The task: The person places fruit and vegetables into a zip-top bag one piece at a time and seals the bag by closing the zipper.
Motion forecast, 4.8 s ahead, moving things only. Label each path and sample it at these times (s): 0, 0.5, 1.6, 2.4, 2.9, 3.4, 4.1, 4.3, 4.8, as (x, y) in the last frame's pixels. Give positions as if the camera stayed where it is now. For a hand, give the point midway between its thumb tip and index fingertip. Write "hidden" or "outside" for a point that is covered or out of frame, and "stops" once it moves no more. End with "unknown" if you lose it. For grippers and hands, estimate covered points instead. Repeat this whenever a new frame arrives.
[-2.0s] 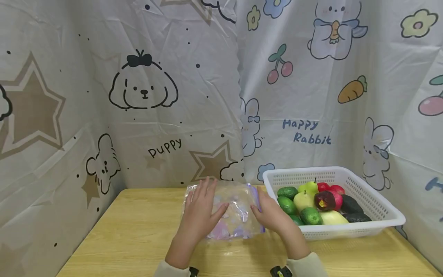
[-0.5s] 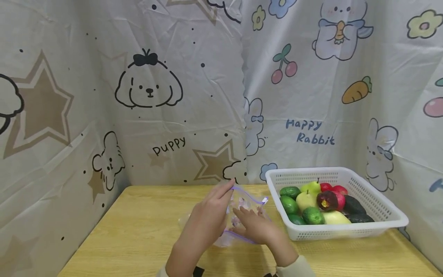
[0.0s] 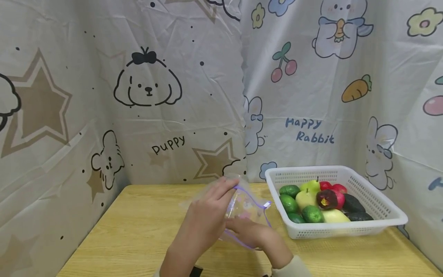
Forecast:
clear zip-top bag with purple zipper: (232, 212) (218, 203) (221, 212) (225, 217) (225, 218) (226, 216) (229, 215) (229, 219) (229, 219)
dark red apple: (327, 199) (327, 199) (327, 199) (324, 197) (324, 196) (324, 195) (265, 186) (260, 193) (243, 217)
left hand: (223, 196) (233, 205) (215, 208) (217, 208) (218, 208) (220, 205) (220, 202) stops

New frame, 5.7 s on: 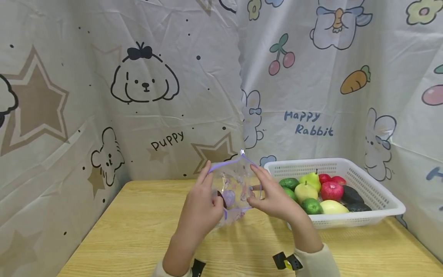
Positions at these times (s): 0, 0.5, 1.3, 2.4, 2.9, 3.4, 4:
dark red apple: (219, 200) hidden hidden hidden hidden (217, 225) (216, 225)
green avocado: (312, 206) (312, 206) (307, 205) (271, 177) (253, 188) (232, 215) (230, 216)
left hand: (210, 182) (219, 182) (218, 177) stops
right hand: (244, 180) (253, 180) (296, 203) (263, 174) (244, 187) (245, 188) (253, 181)

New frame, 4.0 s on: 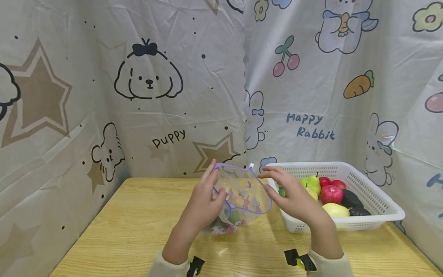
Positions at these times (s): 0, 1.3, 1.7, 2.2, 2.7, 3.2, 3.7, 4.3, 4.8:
dark green lime: hidden (294, 209) (292, 204) (292, 205) (292, 206) (293, 204) (290, 176) (256, 193) (257, 195)
right hand: (255, 182) (281, 205) (279, 206) (281, 208) (281, 210) (280, 204) (275, 172) (243, 189) (247, 190)

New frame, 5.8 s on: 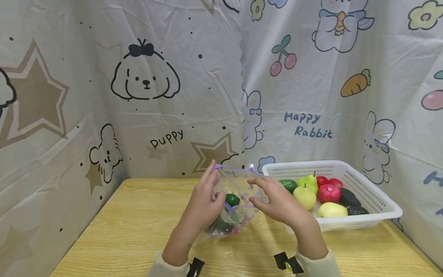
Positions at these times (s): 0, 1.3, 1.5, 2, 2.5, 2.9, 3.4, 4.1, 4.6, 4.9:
green avocado: (228, 221) (229, 221) (228, 222) (228, 221) (228, 221) (227, 222) (228, 223) (226, 226) (224, 228) (222, 229)
pale yellow pear: (332, 211) (326, 208) (318, 209) (312, 210) (311, 209) (308, 196) (287, 175) (253, 193) (233, 208) (231, 207)
right hand: (243, 187) (307, 201) (303, 204) (300, 211) (300, 209) (297, 191) (275, 171) (240, 191) (249, 184) (252, 193)

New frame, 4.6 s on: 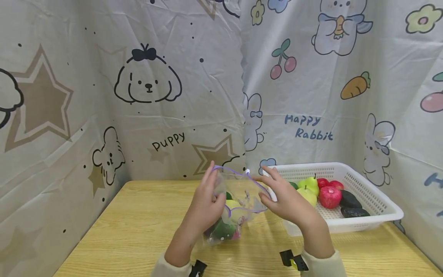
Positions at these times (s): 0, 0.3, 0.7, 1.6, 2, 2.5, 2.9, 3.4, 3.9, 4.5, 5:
clear zip-top bag with purple zipper: (233, 206) (231, 206) (233, 206) (246, 210) (252, 212) (246, 213) (243, 211) (236, 206) stops
dark red apple: (211, 229) (210, 229) (219, 233) (237, 233) (242, 234) (238, 240) (233, 235) (224, 232) stops
green avocado: (224, 229) (222, 229) (235, 234) (254, 233) (261, 231) (257, 239) (253, 232) (244, 228) stops
dark green lime: (228, 198) (227, 197) (233, 201) (250, 202) (249, 204) (248, 206) (244, 204) (234, 195) stops
pale yellow pear: (233, 209) (231, 208) (235, 209) (251, 213) (253, 215) (251, 218) (246, 215) (236, 207) stops
left hand: (216, 178) (213, 178) (217, 180) (233, 192) (233, 200) (224, 184) (218, 179) (215, 177) (218, 177) stops
right hand: (250, 186) (252, 195) (250, 182) (251, 182) (266, 166) (247, 184) (252, 175) (258, 171) (293, 187) (297, 190) (290, 200)

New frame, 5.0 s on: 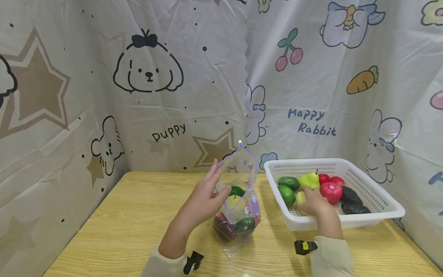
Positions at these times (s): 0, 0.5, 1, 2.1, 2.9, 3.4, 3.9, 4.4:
pale yellow pear: (304, 200) (304, 200) (307, 181) (254, 162) (254, 174) (236, 210) (236, 210) (235, 204)
left hand: (223, 172) (225, 173) (234, 208) (235, 209) (234, 201) (234, 200) (230, 199) (225, 196)
right hand: (291, 195) (294, 194) (297, 173) (248, 160) (244, 167) (245, 171) (247, 190) (255, 177)

